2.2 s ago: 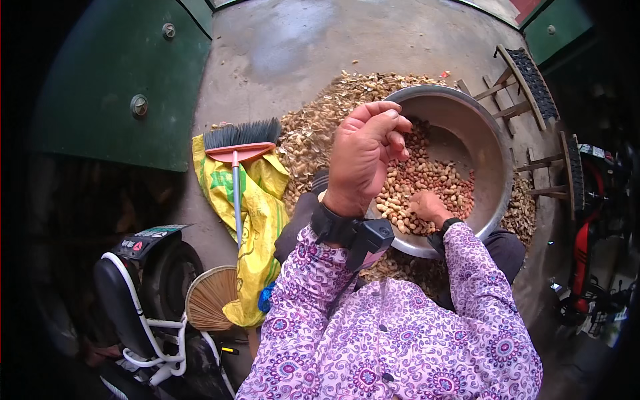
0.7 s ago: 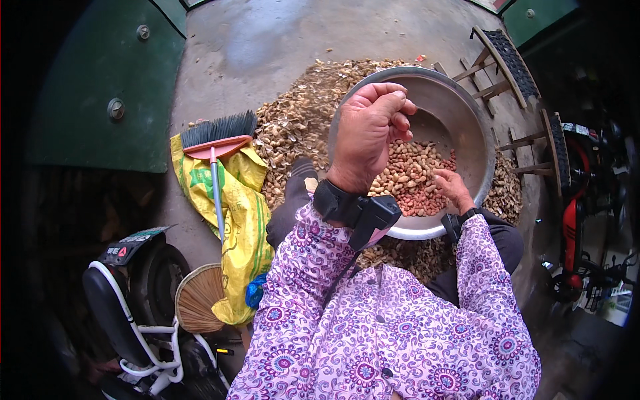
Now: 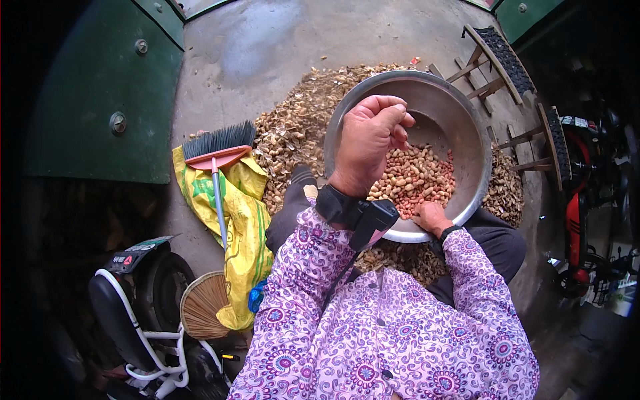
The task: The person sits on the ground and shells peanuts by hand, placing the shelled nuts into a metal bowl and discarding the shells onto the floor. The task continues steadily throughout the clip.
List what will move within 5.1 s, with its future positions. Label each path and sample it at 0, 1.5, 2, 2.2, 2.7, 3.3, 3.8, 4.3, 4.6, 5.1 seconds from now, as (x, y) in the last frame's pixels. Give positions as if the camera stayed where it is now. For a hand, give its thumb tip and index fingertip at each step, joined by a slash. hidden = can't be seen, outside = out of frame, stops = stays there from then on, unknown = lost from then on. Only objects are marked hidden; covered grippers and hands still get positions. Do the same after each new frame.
peanut pod: hidden (461, 171) (463, 176) (464, 174) (464, 172) (462, 168) (454, 169) (447, 177) (447, 175) hidden
left hand: (402, 107)/(403, 102) (461, 175)/(460, 173) (463, 181)/(460, 179) (464, 179)/(459, 179) (464, 175)/(461, 176) (460, 170)/(459, 172) (454, 161)/(450, 165) (448, 162)/(438, 172) (438, 148)/(435, 160) (433, 129)/(433, 142)
right hand: (416, 218)/(418, 215) (472, 172)/(463, 169) (534, 157)/(522, 153) (537, 158)/(524, 154) (485, 158)/(466, 181) (468, 163)/(456, 179) (455, 175)/(452, 183) (449, 182)/(449, 187) (450, 177)/(445, 181) (427, 197)/(424, 190)

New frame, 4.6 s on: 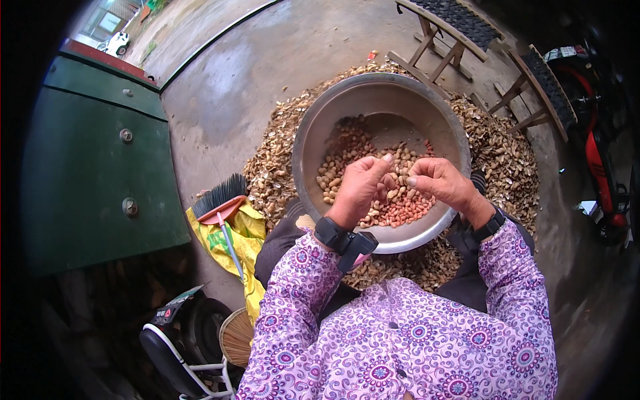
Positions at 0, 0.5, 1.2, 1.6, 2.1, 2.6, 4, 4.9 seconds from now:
peanut pod: hidden hidden hidden (381, 177) (405, 172) (419, 162) (411, 183) (406, 162)
left hand: (388, 157)/(391, 168) (364, 145)/(372, 157) (281, 159)/(293, 163) (373, 176)/(376, 177) (396, 168)/(397, 167) (410, 165)/(411, 166) (415, 181)/(413, 184) (404, 164)/(407, 160)
right hand: (410, 183)/(410, 186) (414, 198)/(410, 191) (386, 185)/(388, 183) (388, 176)/(385, 181) (412, 170)/(407, 178) (428, 162)/(421, 172) (401, 196)/(378, 173) (412, 156)/(408, 172)

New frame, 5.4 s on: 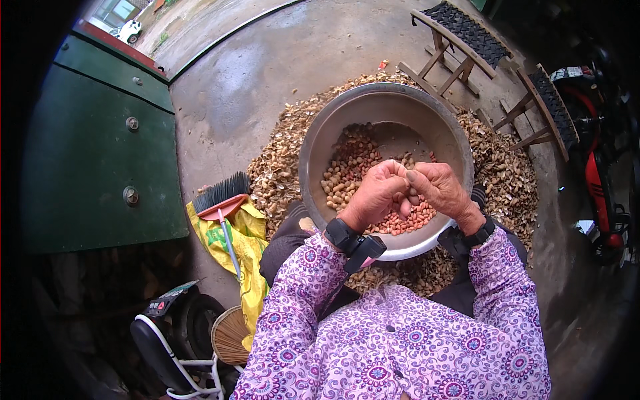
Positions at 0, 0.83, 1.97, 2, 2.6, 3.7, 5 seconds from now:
left hand: (408, 180)/(412, 178) (402, 169)/(402, 165) (387, 178)/(389, 173) (385, 177)/(387, 172) (363, 182)/(367, 179) (363, 189)/(367, 184) (390, 179)/(390, 178)
right hand: (409, 176)/(413, 190) (423, 158)/(419, 174) (421, 223)/(423, 213) (424, 216)/(426, 208) (424, 223)/(424, 221) (422, 197)/(425, 198) (393, 187)/(397, 178)

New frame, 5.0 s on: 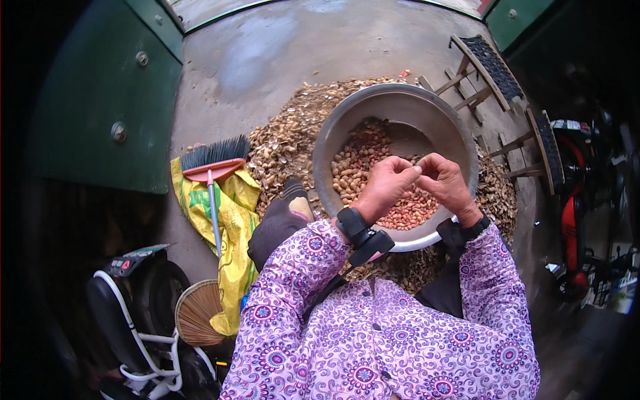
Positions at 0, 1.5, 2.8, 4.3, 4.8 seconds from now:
peanut pod: (417, 169) (441, 165) (435, 172) (433, 167) (432, 167)
left hand: (417, 169)/(413, 169) (442, 168)/(443, 164) (438, 178)/(435, 173) (431, 170)/(430, 165) (431, 172)/(431, 166)
right hand: (415, 178)/(418, 171) (449, 160)/(438, 162) (439, 166)/(433, 180) stops

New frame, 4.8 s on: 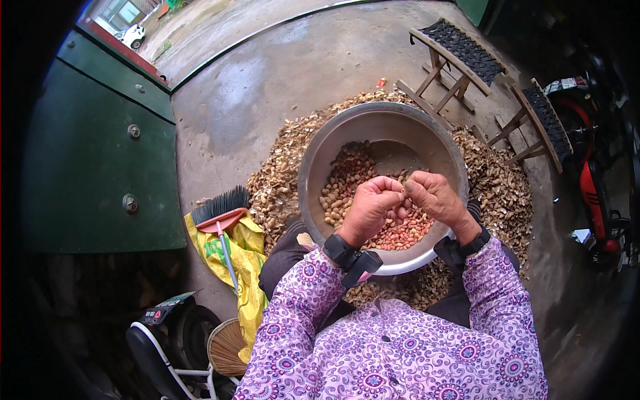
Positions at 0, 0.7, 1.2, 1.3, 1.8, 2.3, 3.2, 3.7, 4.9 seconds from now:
peanut pod: hidden hidden hidden hidden hidden hidden hidden (405, 213) (428, 201)
left hand: (403, 197)/(402, 190) (403, 195)/(403, 193) (404, 193)/(404, 194) (403, 190)/(403, 189) (403, 190)/(404, 193) (384, 180)/(387, 186) (363, 186)/(369, 189) (403, 214)/(404, 213) (426, 201)/(427, 203)
right hand: (407, 187)/(408, 198) (405, 191)/(410, 201) (412, 182)/(414, 197) (415, 180)/(416, 196) (415, 179)/(416, 198) (409, 244)/(416, 240) (424, 235)/(427, 235) (409, 214)/(413, 210) (431, 194)/(434, 204)

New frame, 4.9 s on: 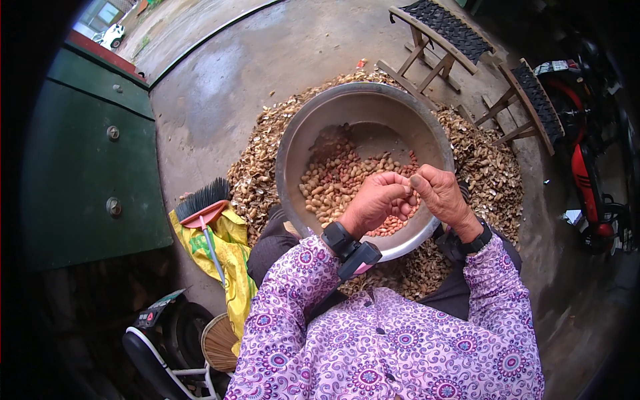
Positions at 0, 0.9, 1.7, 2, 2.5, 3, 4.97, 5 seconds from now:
peanut pod: (411, 186) (402, 193) (393, 179) (392, 182) (393, 189) (389, 189) hidden hidden
left hand: (408, 186)/(410, 188) (400, 196)/(397, 197) (385, 174)/(382, 174) (387, 185)/(386, 174) (387, 188)/(385, 181) (388, 192)/(385, 188) (361, 233)/(362, 225) (360, 231)/(361, 224)
right hand: (414, 179)/(418, 188) (403, 187)/(411, 193) (413, 168)/(414, 177) (404, 178)/(403, 181) (405, 176)/(404, 184) (389, 183)/(396, 192) (392, 201)/(400, 173) (387, 203)/(395, 176)

